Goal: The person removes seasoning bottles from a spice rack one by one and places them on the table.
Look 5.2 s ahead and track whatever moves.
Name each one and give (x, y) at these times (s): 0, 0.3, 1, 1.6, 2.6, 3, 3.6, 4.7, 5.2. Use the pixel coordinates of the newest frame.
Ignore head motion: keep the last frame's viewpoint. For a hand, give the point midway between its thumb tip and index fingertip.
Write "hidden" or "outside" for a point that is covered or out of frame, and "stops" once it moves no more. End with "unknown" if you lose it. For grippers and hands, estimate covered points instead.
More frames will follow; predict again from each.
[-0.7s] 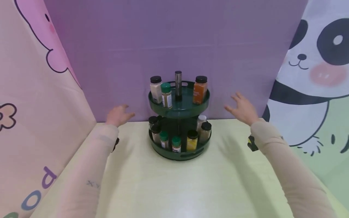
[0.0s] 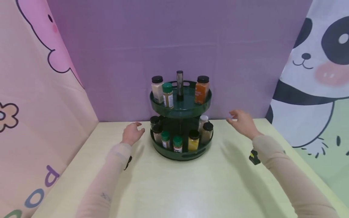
white-capped bottle of pale seasoning: (203, 122) (203, 122) (203, 122) (203, 122) (202, 122) (202, 122) (202, 122) (205, 119) (213, 116)
left hand: (143, 126) (148, 131) (153, 133) stops
right hand: (229, 115) (228, 119) (226, 123) (215, 117) (201, 117) (201, 117) (201, 118) (206, 114) (214, 112)

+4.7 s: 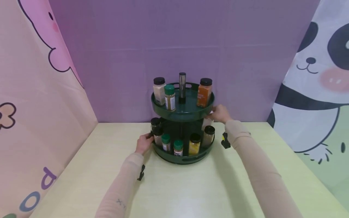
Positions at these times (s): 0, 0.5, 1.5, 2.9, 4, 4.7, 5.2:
white-capped bottle of pale seasoning: (207, 122) (216, 119) (231, 123) (242, 133) (244, 135) stops
right hand: (208, 116) (216, 115) (232, 117) (244, 128) (245, 130) stops

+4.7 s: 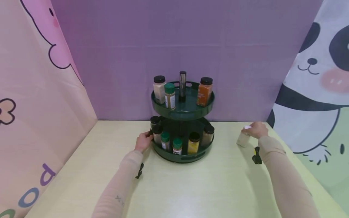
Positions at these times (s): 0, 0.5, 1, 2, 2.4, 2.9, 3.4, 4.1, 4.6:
right hand: (246, 130) (247, 130) (248, 127) (221, 119) (211, 124) (208, 128) (207, 131) stops

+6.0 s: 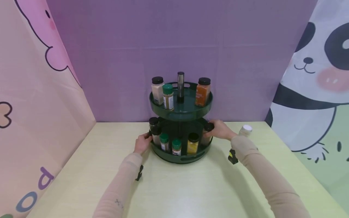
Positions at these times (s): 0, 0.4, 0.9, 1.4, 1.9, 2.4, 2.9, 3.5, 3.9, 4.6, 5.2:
black-capped bottle of brown seasoning: (207, 133) (207, 132) (208, 129) (210, 128) (214, 128) (219, 128) (222, 129) (228, 131) (232, 132) (238, 136) (241, 138)
right hand: (205, 131) (205, 129) (208, 126) (210, 125) (213, 125) (218, 124) (222, 125) (227, 127) (231, 128) (237, 133) (241, 135)

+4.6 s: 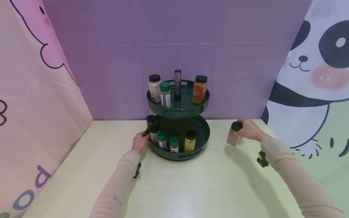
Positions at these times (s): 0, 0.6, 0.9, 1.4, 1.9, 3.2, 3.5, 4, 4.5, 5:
black-capped bottle of brown seasoning: (234, 134) (238, 135) (240, 136) (243, 138) (246, 140) (249, 143) stops
right hand: (234, 131) (237, 132) (239, 133) (241, 135) (244, 137) (248, 140) stops

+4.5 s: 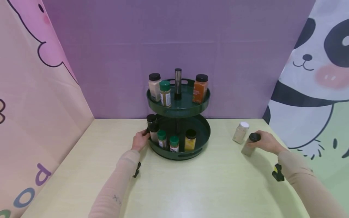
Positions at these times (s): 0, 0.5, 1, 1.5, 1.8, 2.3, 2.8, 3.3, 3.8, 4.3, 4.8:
right hand: (250, 141) (250, 141) (250, 139) (250, 133) (247, 127) (229, 123) (211, 124) (197, 127) (192, 132) (190, 135) (188, 138)

